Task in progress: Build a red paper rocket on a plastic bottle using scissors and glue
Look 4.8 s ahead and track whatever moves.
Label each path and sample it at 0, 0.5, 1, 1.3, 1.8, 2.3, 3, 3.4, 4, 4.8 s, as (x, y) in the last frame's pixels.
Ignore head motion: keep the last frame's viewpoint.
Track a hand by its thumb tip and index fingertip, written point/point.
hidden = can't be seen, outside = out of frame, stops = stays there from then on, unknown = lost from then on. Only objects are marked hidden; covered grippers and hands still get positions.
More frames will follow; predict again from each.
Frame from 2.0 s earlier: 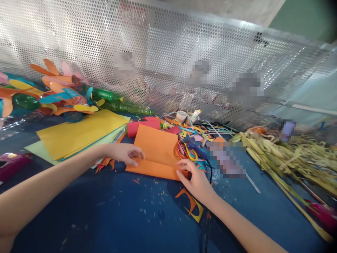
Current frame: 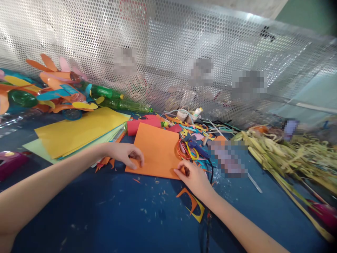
right hand: (176, 170)/(180, 172) (176, 170)/(179, 172) (177, 171)/(179, 173) (179, 173)/(180, 171) (179, 173)/(179, 168) (178, 174)/(173, 174) (179, 174)/(173, 172) (173, 185)/(166, 183) (177, 186)/(172, 185) (187, 181)/(192, 191)

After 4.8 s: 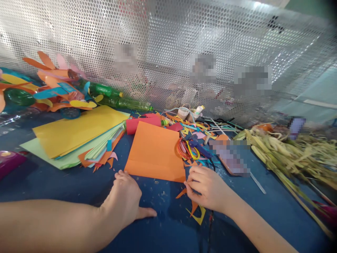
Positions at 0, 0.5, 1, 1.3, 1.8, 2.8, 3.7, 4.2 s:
orange paper sheet: (156, 151) (154, 150) (154, 151) (154, 152) (152, 155) (149, 157) (160, 136) (161, 136)
left hand: (156, 214)/(131, 178) (166, 218)/(159, 181) (157, 201)/(132, 186) (156, 192)/(131, 188) (146, 145)/(154, 150) (124, 114)/(138, 125) (142, 135)/(145, 133) (141, 135)/(145, 134)
right hand: (187, 183)/(192, 193) (172, 192)/(162, 181) (182, 184)/(179, 189) (181, 182)/(180, 188) (155, 182)/(155, 173) (192, 133)/(188, 128) (198, 128)/(195, 127) (195, 130)/(194, 130)

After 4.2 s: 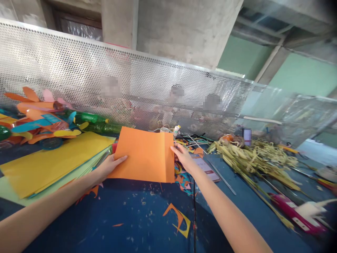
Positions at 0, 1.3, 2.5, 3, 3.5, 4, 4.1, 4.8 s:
orange paper sheet: (145, 155) (145, 154) (151, 142) (138, 157) (139, 150) (126, 147) (126, 147) (123, 147)
red and yellow handled scissors: (177, 168) (177, 168) (177, 168) (177, 168) (177, 168) (177, 168) (166, 163) (169, 162)
left hand: (128, 156)/(131, 156) (123, 155)/(127, 155) (116, 151)/(132, 151) (136, 171)/(137, 158) (135, 165)/(136, 156) stops
right hand: (171, 147)/(171, 148) (172, 150)/(171, 151) (181, 152)/(177, 153) (167, 155)/(164, 156) (169, 152)/(164, 153) (166, 155)/(167, 159) (167, 161)/(171, 164) (173, 168)/(178, 169)

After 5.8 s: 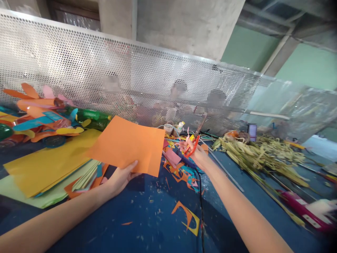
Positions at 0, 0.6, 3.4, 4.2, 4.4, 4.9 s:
orange paper sheet: (129, 146) (130, 146) (131, 146) (119, 140) (108, 131) (106, 123)
red and yellow handled scissors: (195, 141) (188, 144) hidden (175, 144) (168, 157) (162, 166)
left hand: (138, 162)/(136, 152) (139, 162)/(137, 152) (139, 162)/(138, 152) (132, 155)/(129, 148) (127, 146)/(121, 138) (129, 135)/(119, 127)
right hand: (187, 141)/(184, 143) (181, 146)/(180, 149) unknown

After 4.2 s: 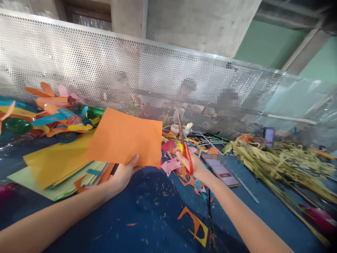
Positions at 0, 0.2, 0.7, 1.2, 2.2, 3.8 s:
orange paper sheet: (126, 139) (116, 130) (115, 122) (122, 127) (120, 131) (117, 136)
red and yellow handled scissors: (184, 146) (177, 160) (170, 170) (167, 172) (168, 173) (171, 175)
left hand: (139, 155)/(136, 148) (134, 146)/(128, 137) (137, 134)/(127, 126) (144, 143)/(137, 134) (145, 145)/(136, 136) (147, 146)/(133, 136)
right hand: (176, 152)/(176, 153) (172, 163)/(169, 168) (168, 166)/(161, 177) (166, 172)/(159, 179) (167, 174)/(158, 178) (168, 177)/(169, 194)

